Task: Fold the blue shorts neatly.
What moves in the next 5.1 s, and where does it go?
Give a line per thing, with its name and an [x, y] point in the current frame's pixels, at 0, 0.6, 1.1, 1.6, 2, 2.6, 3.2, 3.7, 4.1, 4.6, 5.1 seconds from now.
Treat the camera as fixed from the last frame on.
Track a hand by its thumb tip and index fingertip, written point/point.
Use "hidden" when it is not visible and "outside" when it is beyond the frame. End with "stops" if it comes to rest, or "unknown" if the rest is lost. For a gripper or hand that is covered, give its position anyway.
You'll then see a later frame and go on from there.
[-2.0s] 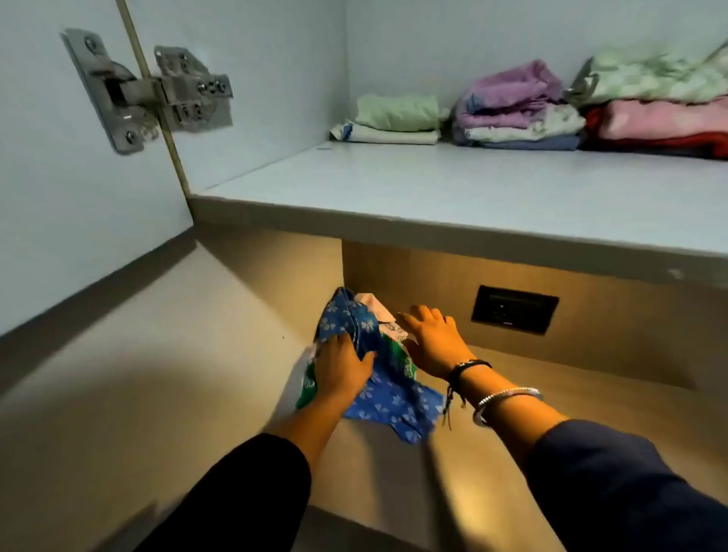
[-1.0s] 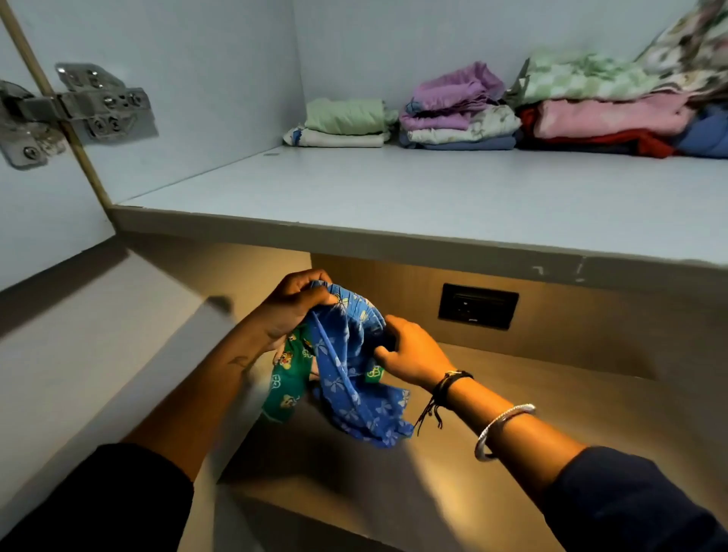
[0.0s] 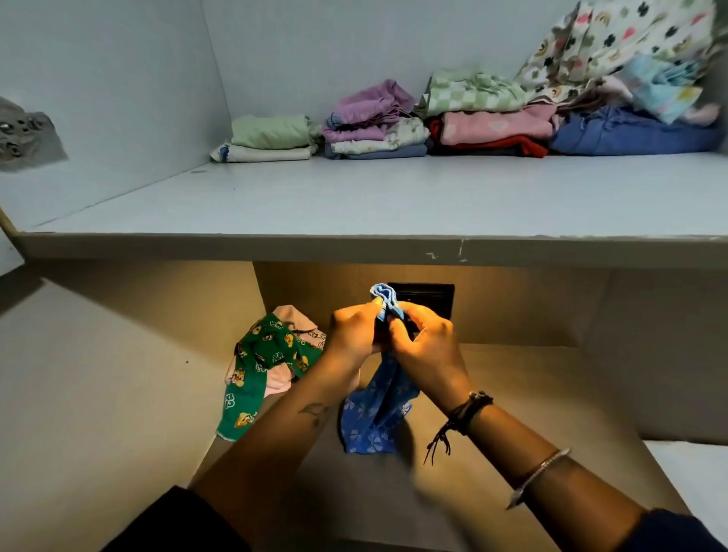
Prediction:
blue shorts with white bow print: [381, 385] [388, 384] [367, 385] [348, 407] [374, 441] [385, 449] [394, 438] [441, 450] [440, 444] [451, 435] [435, 437]
left hand: [379, 305]/[396, 311] [385, 325]/[385, 324] [346, 292]/[357, 291] [311, 283]/[325, 288] [280, 356]/[293, 364] [305, 432]/[301, 435] [323, 401]/[320, 410] [452, 377]/[447, 400] [404, 418]/[381, 422] [406, 425]/[400, 433] [409, 394]/[410, 412]
right hand: [391, 318]/[387, 310] [407, 330]/[392, 315] [416, 410]/[413, 413] [385, 485]/[380, 471] [470, 469]/[462, 467] [391, 491]/[396, 439] [315, 447]/[318, 437] [472, 431]/[475, 448] [482, 437]/[486, 426] [389, 495]/[413, 455] [436, 454]/[425, 452]

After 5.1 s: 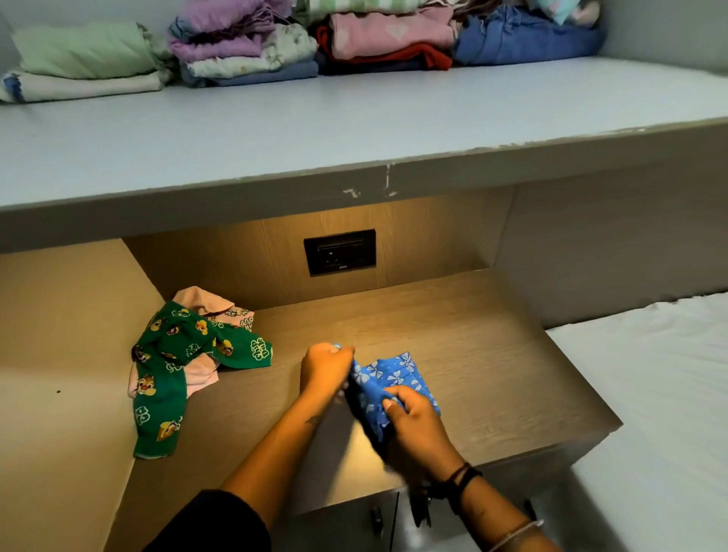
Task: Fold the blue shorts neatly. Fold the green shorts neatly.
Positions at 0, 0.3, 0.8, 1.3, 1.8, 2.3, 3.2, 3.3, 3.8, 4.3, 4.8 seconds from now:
blue shorts with white bow print: [384, 389] [408, 393] [413, 398] [429, 403] [421, 398] [452, 402] [523, 375] [522, 376] [529, 374] stops
green cartoon print shorts: [176, 356] [176, 356] [176, 356] [176, 356] [176, 356] [176, 356] [176, 356] [176, 356] [176, 356] [175, 338] [260, 343]
left hand: [350, 352]/[354, 369] [392, 329]/[392, 344] [393, 374]/[388, 350] [414, 370]/[416, 357] [402, 385]/[389, 393] [451, 373]/[447, 371] [526, 388]/[510, 358] [528, 390]/[510, 357] [274, 373]/[263, 344] [136, 350]/[135, 353] [228, 342]/[231, 327]
right hand: [387, 402]/[376, 403] [429, 403]/[417, 396] [433, 399]/[420, 390] [459, 417]/[458, 403] [435, 405]/[431, 387] [452, 380]/[455, 386] [539, 377]/[531, 352] [539, 374]/[529, 350] [364, 367]/[361, 345] [198, 333]/[198, 330] [243, 295]/[255, 304]

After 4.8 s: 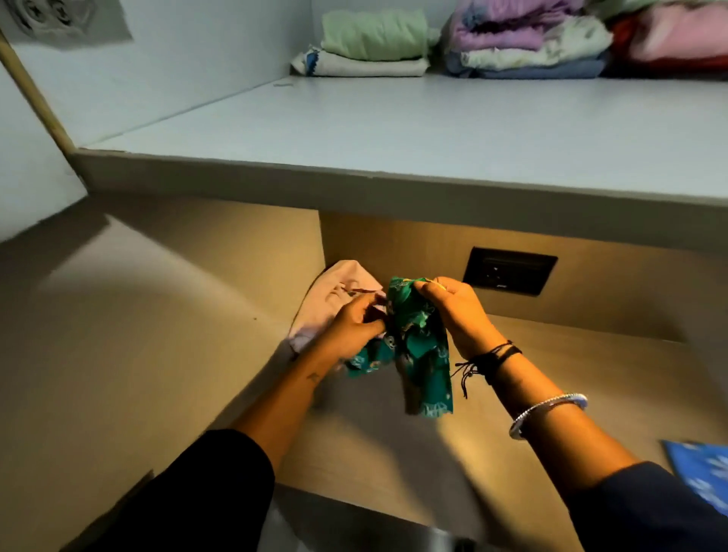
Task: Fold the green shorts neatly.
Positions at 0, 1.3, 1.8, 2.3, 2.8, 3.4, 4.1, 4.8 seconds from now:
green cartoon print shorts: [415, 339] [539, 418] [505, 414] [540, 402] [570, 436] [588, 457] [505, 404] [488, 451]
left hand: [383, 326]/[387, 312] [516, 337]/[524, 347] [529, 324]/[537, 341] [481, 305]/[480, 325] [562, 352]/[573, 363] [613, 375]/[578, 347] [521, 286]/[532, 290] [416, 410]/[419, 419]
right hand: [416, 288]/[430, 302] [578, 443]/[539, 397] [539, 413]/[550, 376] [634, 338]/[632, 364] [603, 332]/[580, 344] [601, 367]/[575, 350] [549, 497]/[521, 477] [566, 461]/[574, 418]

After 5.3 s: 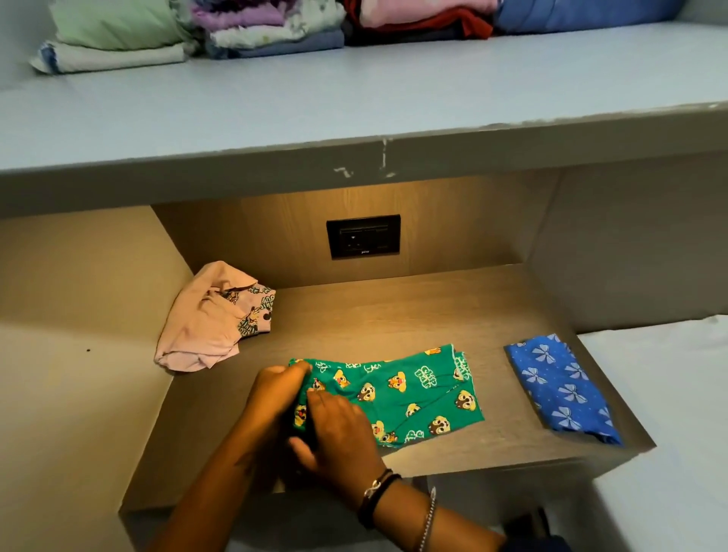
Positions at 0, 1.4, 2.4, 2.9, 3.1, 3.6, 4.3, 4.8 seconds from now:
green cartoon print shorts: [389, 396] [425, 389] [492, 399] [488, 408] [485, 406] [545, 386] [598, 368] [573, 373]
left hand: [310, 372]/[315, 382] [381, 370]/[378, 376] [472, 392]/[474, 363] [443, 388]/[421, 374] [460, 383]/[446, 389] [505, 361]/[509, 358] [554, 384]/[549, 348] [533, 379]/[516, 343]
right hand: [290, 444]/[310, 396] [381, 428]/[382, 401] [499, 410]/[522, 394] [519, 391]/[520, 380] [480, 385]/[482, 394] [515, 368]/[504, 364] [565, 373]/[554, 347] [566, 382]/[563, 360]

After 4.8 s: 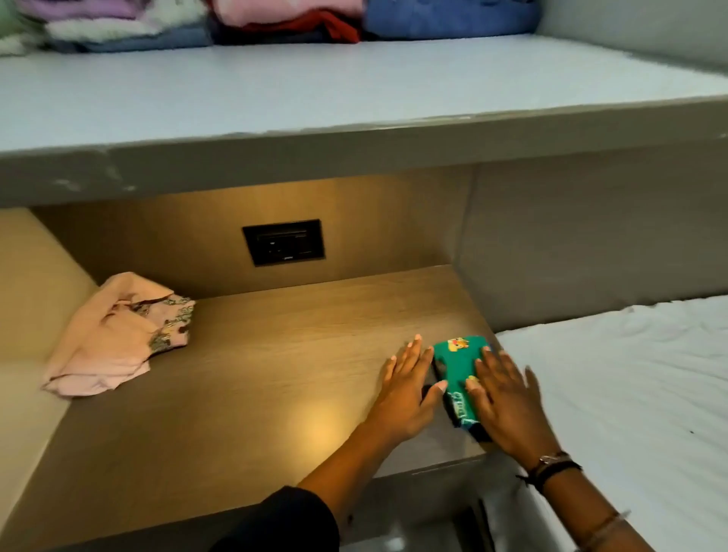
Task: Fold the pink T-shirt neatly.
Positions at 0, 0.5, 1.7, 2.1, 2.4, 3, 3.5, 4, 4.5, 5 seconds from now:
green cartoon print shorts: [461, 376] [405, 385] stops
pink T-shirt with floral print: [107, 337] [108, 328] [223, 334] [259, 321] [254, 331] [282, 366] [275, 382] [282, 398] [278, 389] [276, 360]
left hand: [443, 380]/[432, 345] [144, 379]/[124, 342] [157, 325]/[163, 321] [166, 301]/[173, 306] [110, 301]/[126, 301] [190, 319]/[193, 324] [185, 372]/[192, 370] [190, 390]/[183, 374] [188, 385]/[183, 386] [152, 355]/[157, 353]
right hand: [475, 382]/[478, 359] [210, 369]/[216, 354] [196, 264]/[201, 291] [310, 214]/[292, 224] [341, 234]/[326, 240] [344, 281]/[337, 285] [352, 334]/[344, 326] [344, 352]/[346, 331] [331, 343]/[335, 340] [351, 315]/[368, 323]

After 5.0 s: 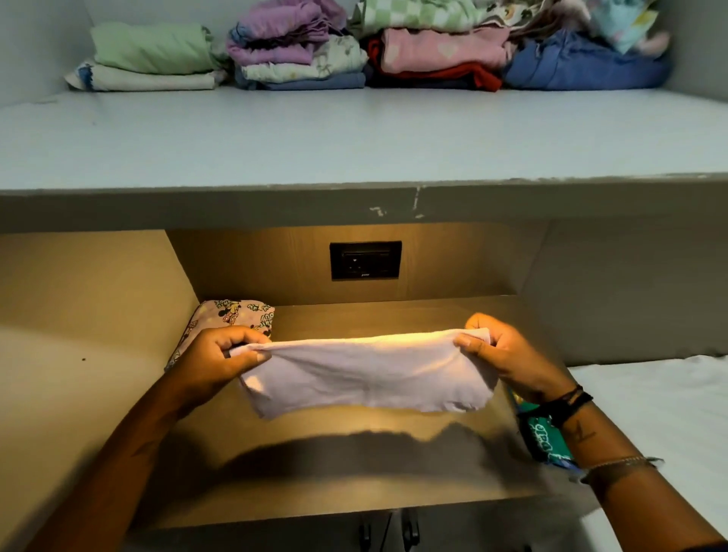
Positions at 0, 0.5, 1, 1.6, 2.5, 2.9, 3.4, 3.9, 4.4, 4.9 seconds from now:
pink T-shirt with floral print: [366, 372] [378, 413] [375, 405] [374, 400] [436, 415] [448, 405] [444, 401] [459, 436] [465, 432] [463, 416]
left hand: [264, 355]/[271, 354] [298, 393]/[306, 394] [296, 375]/[292, 367] [294, 372]/[289, 373] [449, 359]/[440, 340] [411, 375]/[395, 391] [418, 366]/[414, 373] [454, 391]/[458, 376] [435, 399]/[434, 388] [473, 411]/[464, 402]
right hand: [455, 336]/[468, 345] [448, 380]/[453, 380] [457, 367]/[459, 362] [273, 432]/[288, 416] [477, 425]/[474, 424] [399, 435]/[417, 402] [435, 413]/[429, 418] [476, 431]/[476, 426] [493, 456]/[495, 425] [481, 426]/[478, 427]

